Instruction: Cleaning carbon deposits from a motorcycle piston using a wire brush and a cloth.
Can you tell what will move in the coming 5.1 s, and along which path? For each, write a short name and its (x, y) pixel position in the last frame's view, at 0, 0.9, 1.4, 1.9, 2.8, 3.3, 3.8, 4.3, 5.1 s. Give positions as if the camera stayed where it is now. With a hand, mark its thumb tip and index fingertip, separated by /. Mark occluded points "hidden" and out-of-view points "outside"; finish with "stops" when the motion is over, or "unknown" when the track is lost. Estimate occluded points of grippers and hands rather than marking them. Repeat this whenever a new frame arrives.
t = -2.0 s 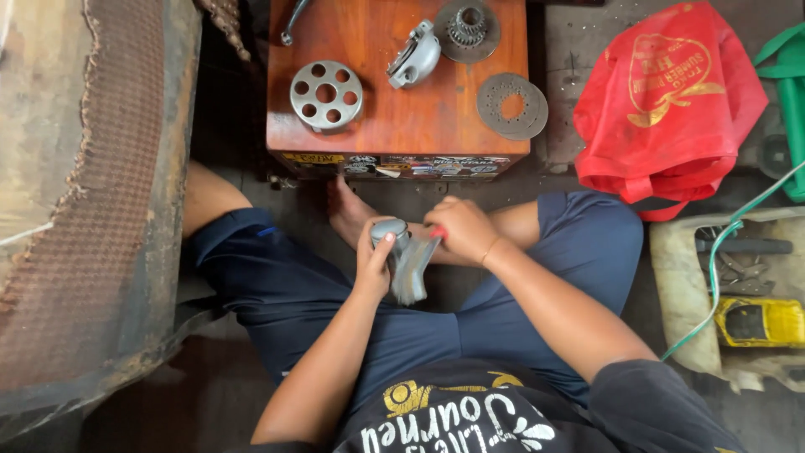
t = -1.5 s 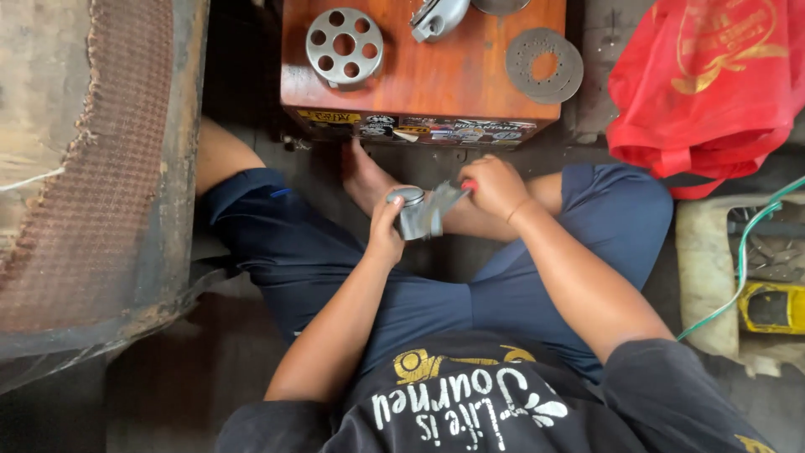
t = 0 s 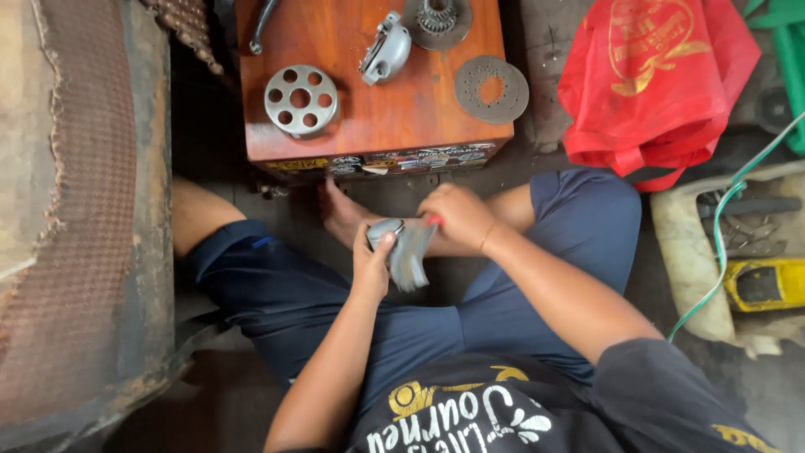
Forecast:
red-handled wire brush: (416, 245) (422, 252) (422, 246) (422, 237) (419, 255) (416, 229) (419, 242) (422, 252) (415, 257)

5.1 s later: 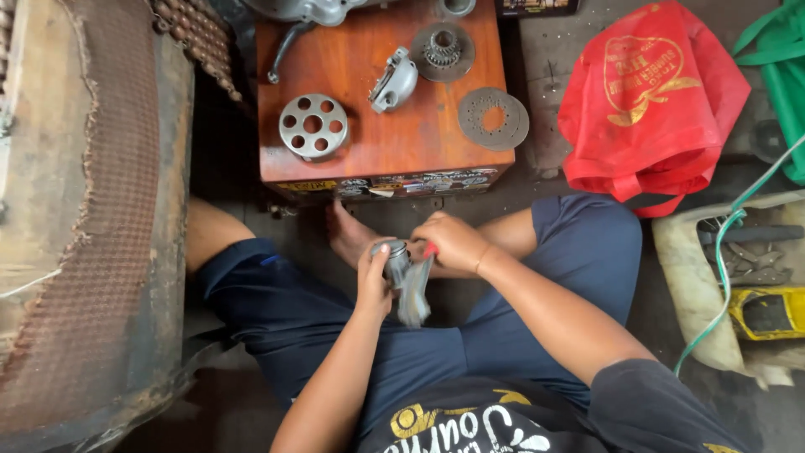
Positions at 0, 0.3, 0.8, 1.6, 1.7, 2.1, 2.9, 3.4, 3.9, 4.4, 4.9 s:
silver metal piston: (395, 262) (390, 257) (390, 254) (384, 256) (381, 253) (381, 254) (391, 260) (387, 254) (391, 261) stops
red-handled wire brush: (419, 279) (414, 272) (420, 278) (420, 273) (418, 268) (423, 244) (426, 242) (417, 267) (421, 262) (424, 243) (422, 257)
left hand: (386, 245)/(392, 240) (380, 241)/(386, 237) (379, 243)/(384, 235) (389, 242)/(375, 239) (387, 242)/(373, 240) (386, 243)/(374, 242) (375, 247)/(390, 238) (378, 248)/(386, 233) (375, 249)/(391, 239) stops
right hand: (425, 248)/(426, 244) (426, 241)/(428, 238) (433, 235)/(426, 228) (437, 230)/(434, 226) (436, 233)/(432, 228) (444, 223)/(443, 219) (442, 222)/(440, 218) (433, 230)/(433, 229) (434, 228)/(430, 225) (441, 227)/(436, 223) (429, 237)/(424, 231)

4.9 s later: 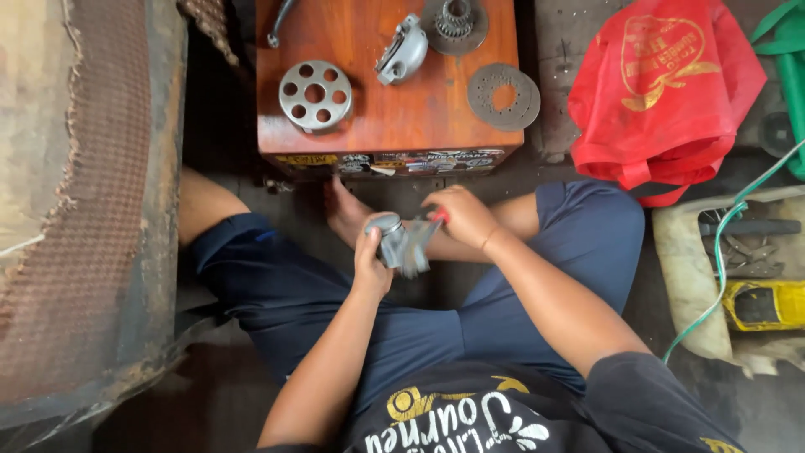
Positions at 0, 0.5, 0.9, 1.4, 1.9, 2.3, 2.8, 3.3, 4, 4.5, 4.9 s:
red-handled wire brush: (423, 237) (423, 250) (416, 222) (427, 238) (428, 235) (431, 256) (426, 247) (417, 221) (415, 239) (416, 251) (415, 231)
left hand: (374, 225)/(392, 220) (385, 227)/(390, 218) (379, 226)/(385, 214) (386, 235)/(395, 218) (390, 233)/(397, 216) (394, 233)/(403, 219) (386, 231)/(394, 220) (390, 231)/(402, 224) (379, 224)/(390, 221) (377, 223)/(390, 228) (385, 227)/(400, 218)
right hand: (431, 216)/(426, 210) (431, 217)/(423, 211) (433, 212)/(432, 211) (436, 221)/(434, 225) (430, 213)/(424, 207) (438, 223)/(422, 214) (450, 218)/(439, 214) (442, 222)/(437, 217) (441, 225)/(446, 230) (439, 225)/(446, 230) (436, 227)/(437, 228)

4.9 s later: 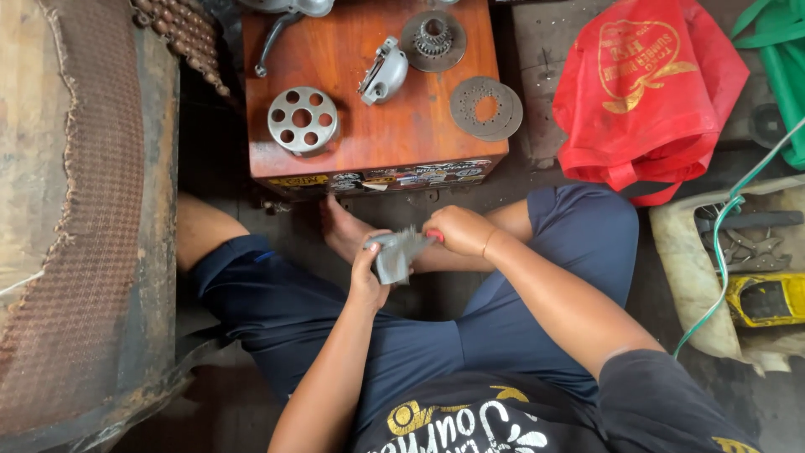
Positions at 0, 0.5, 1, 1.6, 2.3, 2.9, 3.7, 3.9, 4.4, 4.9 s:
silver metal piston: (389, 259) (381, 253) (366, 247) (378, 241) (382, 243) (375, 249) (378, 252) (379, 250) stops
red-handled wire brush: (411, 247) (412, 269) (401, 253) (447, 223) (435, 203) (437, 248) (401, 248) (402, 270) (399, 234) (413, 240)
left hand: (378, 245)/(394, 235) (365, 241)/(380, 231) (375, 235)/(358, 230) (400, 243)/(362, 226) (402, 244)/(370, 223) (375, 238)/(371, 223) (363, 235)/(378, 224) (365, 232)/(378, 226) (359, 231)/(374, 225) (366, 234)/(373, 226)
right hand: (432, 241)/(433, 242) (436, 244)/(439, 245) (429, 250)/(421, 244) (440, 232)/(438, 221) (437, 227)/(446, 233) (423, 258)/(435, 240) (424, 237)/(437, 240) (423, 242)/(436, 244) (430, 240)/(440, 240) (434, 237)/(446, 236)

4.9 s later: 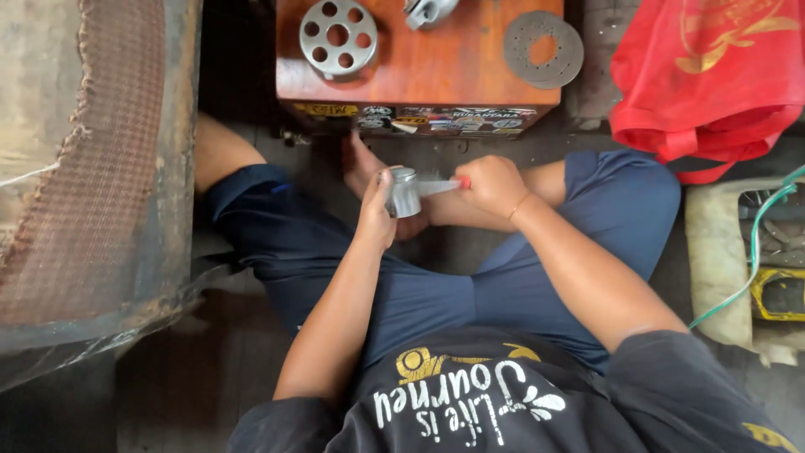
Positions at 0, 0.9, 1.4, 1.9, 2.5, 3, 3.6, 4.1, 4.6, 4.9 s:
silver metal piston: (404, 194) (398, 193) (399, 193) (400, 195) (437, 181) (443, 171) (431, 181) (429, 184) (419, 200) (403, 198)
red-handled wire brush: (434, 187) (422, 219) (424, 191) (418, 165) (473, 135) (480, 130) (463, 135) (462, 138) (428, 191) (435, 201)
left hand: (387, 175)/(394, 168) (396, 173)/(394, 178) (393, 164)/(375, 169) (383, 166)/(401, 177) (419, 260)/(399, 227) outside (521, 383)/(523, 400) outside/(533, 452) (405, 188)/(421, 184) (389, 178)/(407, 178)
right hand: (457, 187)/(470, 187) (454, 193)/(460, 194) (444, 197)/(454, 194) (426, 215)/(429, 164) (449, 176)/(453, 184) (459, 170)/(458, 179) (445, 182)/(445, 179) (444, 187)/(444, 164) (426, 226)/(424, 172) (440, 203)/(465, 199)

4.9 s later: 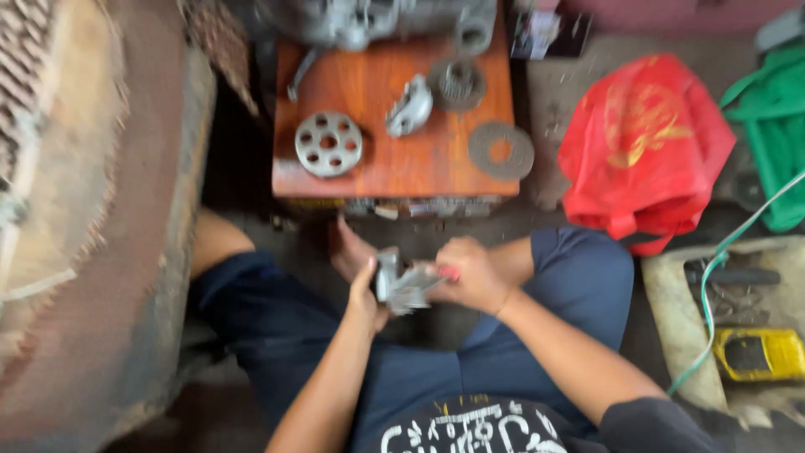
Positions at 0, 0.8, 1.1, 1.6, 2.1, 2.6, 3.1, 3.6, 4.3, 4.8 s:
red-handled wire brush: (420, 282) (412, 287) (410, 302) (409, 257) (412, 290) (411, 301) (411, 308) (418, 271) (418, 290) (419, 298)
right hand: (425, 284)/(447, 280) (429, 272)/(445, 275) (435, 273)/(447, 273) (432, 264)/(446, 264) (435, 268)/(444, 268) (431, 278)/(443, 277) (424, 280)/(442, 277) (427, 270)/(442, 265) stops

